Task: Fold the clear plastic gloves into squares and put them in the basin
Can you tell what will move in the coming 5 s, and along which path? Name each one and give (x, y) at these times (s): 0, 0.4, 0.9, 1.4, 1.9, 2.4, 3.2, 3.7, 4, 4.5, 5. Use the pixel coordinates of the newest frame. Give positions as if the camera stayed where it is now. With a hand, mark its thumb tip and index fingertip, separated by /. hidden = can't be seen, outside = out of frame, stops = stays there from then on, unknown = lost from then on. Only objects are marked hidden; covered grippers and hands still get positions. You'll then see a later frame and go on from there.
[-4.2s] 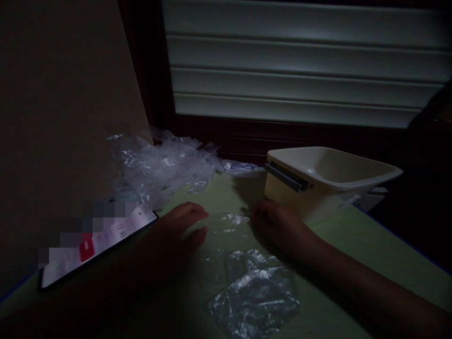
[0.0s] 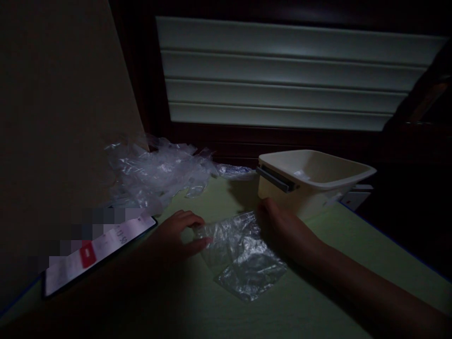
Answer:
clear plastic glove: (240, 252) (238, 246) (237, 244) (234, 244) (235, 252) (231, 252) (230, 251) (224, 250) (229, 248) stops
left hand: (206, 238)/(203, 228) (200, 229)/(198, 229) (207, 239)/(205, 219) (201, 232)/(201, 233) (200, 232)/(201, 238) (198, 238)/(198, 248) (192, 249)/(205, 251) (186, 248)/(202, 250) (186, 250)/(201, 249) (183, 251)/(200, 253) unknown
right hand: (263, 218)/(259, 218) (262, 207)/(258, 203) (256, 222)/(261, 221) (256, 226)/(262, 225) (258, 231)/(262, 233) (257, 230)/(241, 220) (233, 285)/(220, 248) (216, 278)/(210, 234) (207, 283)/(206, 241) (272, 268)/(258, 235) (248, 234)/(249, 236)

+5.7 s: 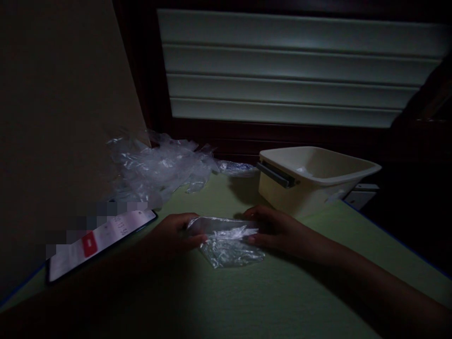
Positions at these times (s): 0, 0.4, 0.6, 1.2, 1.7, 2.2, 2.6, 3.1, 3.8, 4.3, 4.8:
clear plastic glove: (227, 240) (228, 242) (228, 241) (230, 246) (221, 247) (220, 244) (213, 243) (224, 244) (224, 232) (222, 240) (222, 235)
right hand: (247, 239)/(242, 223) (250, 239)/(245, 233) (252, 239)/(252, 240) (258, 240)/(250, 242) (241, 319)/(219, 255) (244, 302)/(223, 252) (216, 283)/(214, 233) (248, 282)/(240, 239) (243, 256)/(231, 245) (236, 239)/(221, 236) (239, 247)/(228, 252)

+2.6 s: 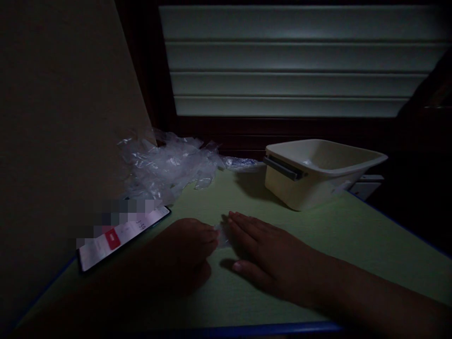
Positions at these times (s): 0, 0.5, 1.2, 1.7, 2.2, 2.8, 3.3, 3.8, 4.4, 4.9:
clear plastic glove: (225, 234) (235, 235) (235, 224) (233, 232) (233, 227) (232, 222) (234, 219) (229, 219) (226, 215) (227, 212)
right hand: (232, 269)/(225, 225) (261, 268)/(250, 230) (254, 245)/(241, 236) (247, 230)/(232, 228) (250, 238)/(240, 243) (245, 239)/(239, 242) (243, 228)/(241, 226) (240, 229)/(239, 227) (243, 229)/(230, 229) (245, 225)/(235, 226)

